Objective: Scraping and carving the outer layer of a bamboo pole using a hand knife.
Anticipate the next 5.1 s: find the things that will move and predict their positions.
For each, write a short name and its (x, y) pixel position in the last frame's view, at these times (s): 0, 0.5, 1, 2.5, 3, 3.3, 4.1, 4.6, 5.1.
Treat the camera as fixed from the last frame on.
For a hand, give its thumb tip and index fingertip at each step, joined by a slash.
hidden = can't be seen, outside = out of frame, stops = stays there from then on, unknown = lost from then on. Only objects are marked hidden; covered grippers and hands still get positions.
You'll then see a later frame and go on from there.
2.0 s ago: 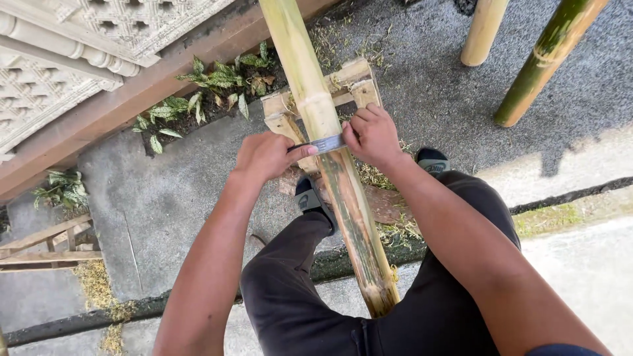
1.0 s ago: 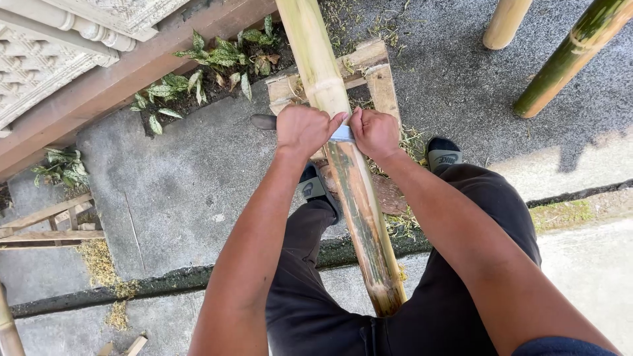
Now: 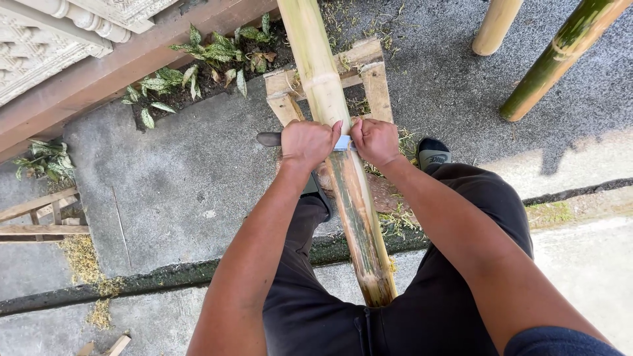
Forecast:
knife with dark handle: (327, 141) (333, 160) (339, 187) (371, 260) (249, 273) (256, 305) (252, 344) (329, 154) (338, 124)
left hand: (341, 125)/(320, 147) (345, 145)/(326, 166) (350, 171)/(332, 190) (372, 245)/(354, 260) (276, 289)/(247, 296) (277, 313)/(264, 326) (275, 352)/outside (342, 136)/(326, 152) (349, 108)/(326, 127)
right hand: (355, 120)/(362, 137) (359, 138)/(366, 154) (365, 165)/(373, 178) (387, 245)/(395, 250) (534, 243)/(565, 269) (531, 280)/(555, 300) (533, 324)/(552, 334) (351, 121)/(369, 128) (356, 98)/(361, 118)

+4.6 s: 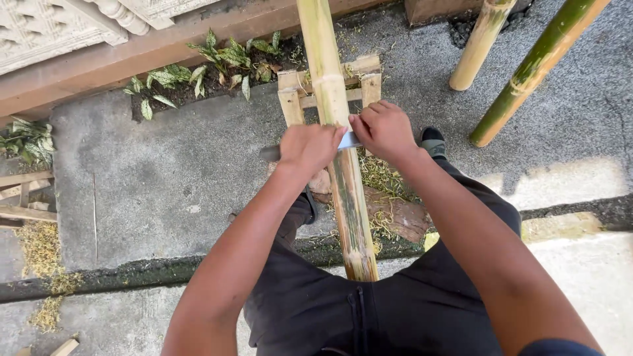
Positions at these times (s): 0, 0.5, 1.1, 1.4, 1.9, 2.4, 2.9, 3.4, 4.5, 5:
knife with dark handle: (331, 143) (338, 125) (335, 136) (335, 145) (336, 153) (339, 159) (340, 169) (344, 184) (345, 199) (351, 210)
left hand: (344, 129)/(328, 143) (349, 112)/(327, 127) (344, 122)/(327, 136) (344, 131)/(327, 144) (345, 139)/(328, 153) (347, 148)/(328, 163) (349, 157)/(331, 169) (352, 172)/(334, 184) (353, 185)/(335, 197) (358, 199)/(341, 210)
right hand: (353, 117)/(366, 125) (355, 104)/(358, 123) (354, 115)/(356, 130) (355, 122)/(357, 138) (355, 132)/(359, 148) (357, 139)/(360, 154) (359, 150)/(363, 165) (363, 164)/(367, 181) (362, 178)/(366, 190) (368, 192)/(371, 208)

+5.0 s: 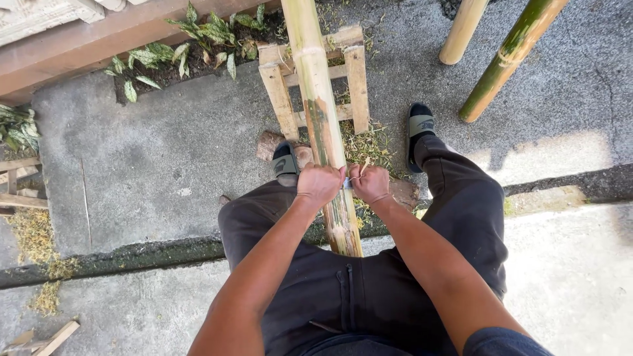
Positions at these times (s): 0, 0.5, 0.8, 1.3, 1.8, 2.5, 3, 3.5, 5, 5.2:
knife with dark handle: (338, 183) (341, 196) (343, 210) (343, 217) (338, 182) (343, 190) (345, 200) (342, 179) (344, 198) (344, 200)
left hand: (344, 172)/(329, 183) (347, 185)/(330, 197) (347, 198)/(332, 207) (346, 205)/(332, 217) (343, 168)/(330, 181) (349, 176)/(334, 187) (353, 189)/(338, 200) (350, 166)/(333, 176) (351, 187)/(335, 197) (351, 188)/(336, 198)
right hand: (354, 165)/(358, 180) (356, 179)/(361, 191) (356, 193)/(362, 204) (356, 200)/(363, 211) (355, 160)/(358, 173) (359, 170)/(361, 183) (359, 180)/(363, 193) (360, 159)/(361, 173) (361, 181)/(362, 193) (360, 184)/(362, 195)

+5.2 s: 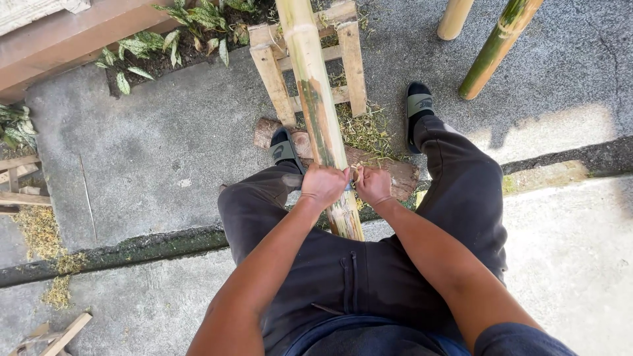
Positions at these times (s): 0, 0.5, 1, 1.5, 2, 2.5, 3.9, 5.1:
knife with dark handle: (342, 185) (338, 164) (339, 178) (342, 190) (344, 189) (344, 194) (329, 151) (316, 95)
left hand: (349, 173)/(334, 183) (345, 148)/(330, 158) (346, 166)/(330, 175) (349, 174)/(334, 181) (350, 176)/(335, 187) (349, 178)/(335, 187) (327, 140)/(316, 153) (316, 75)/(307, 106)
right hand: (358, 169)/(360, 180) (356, 143)/(357, 157) (358, 161)/(359, 172) (362, 175)/(364, 187) (361, 179)/(363, 182) (362, 179)/(365, 188) (342, 128)/(351, 139) (331, 70)/(339, 86)

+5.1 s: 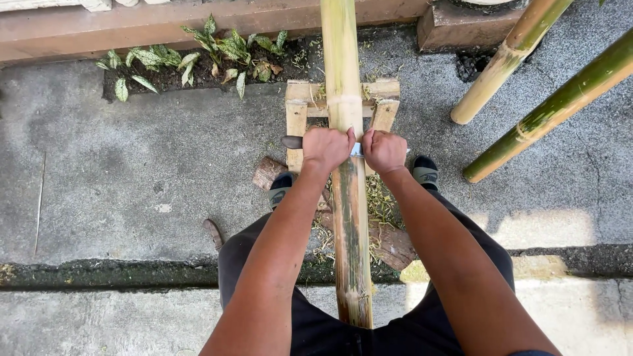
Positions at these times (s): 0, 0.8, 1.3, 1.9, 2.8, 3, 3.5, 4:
knife with dark handle: (347, 148) (349, 155) (350, 168) stops
left hand: (353, 131)/(335, 157) (352, 138)/(337, 162) (351, 151)/(338, 173) (350, 152)/(337, 175) (349, 154)/(334, 180) stops
right hand: (368, 128)/(371, 144) (368, 137)/(371, 152) (369, 148)/(372, 161) (367, 150)/(371, 163) stops

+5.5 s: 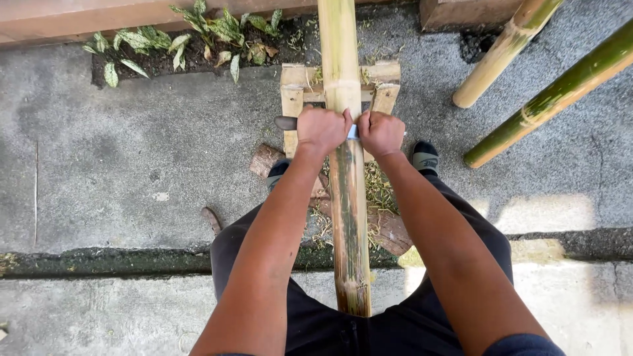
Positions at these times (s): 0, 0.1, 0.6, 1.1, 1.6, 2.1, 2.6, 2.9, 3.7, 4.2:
knife with dark handle: (344, 130) (344, 129) (344, 157) (343, 195) (343, 155) (342, 134) (340, 152) (339, 164) (340, 184) (341, 147)
left hand: (348, 112)/(333, 133) (348, 112)/(334, 133) (346, 141)/(331, 163) (345, 179)/(333, 197) (346, 138)/(329, 164) (344, 116)/(329, 137) (344, 136)/(330, 155) (341, 148)/(327, 166) (341, 168)/(326, 187) (345, 130)/(328, 151)
right hand: (364, 110)/(367, 125) (365, 111)/(368, 126) (365, 140)/(367, 153) (363, 178)/(367, 189) (366, 137)/(368, 150) (363, 115)/(365, 130) (363, 134)/(364, 147) (361, 146)/(363, 160) (361, 167)/(364, 180) (364, 129)/(366, 143)

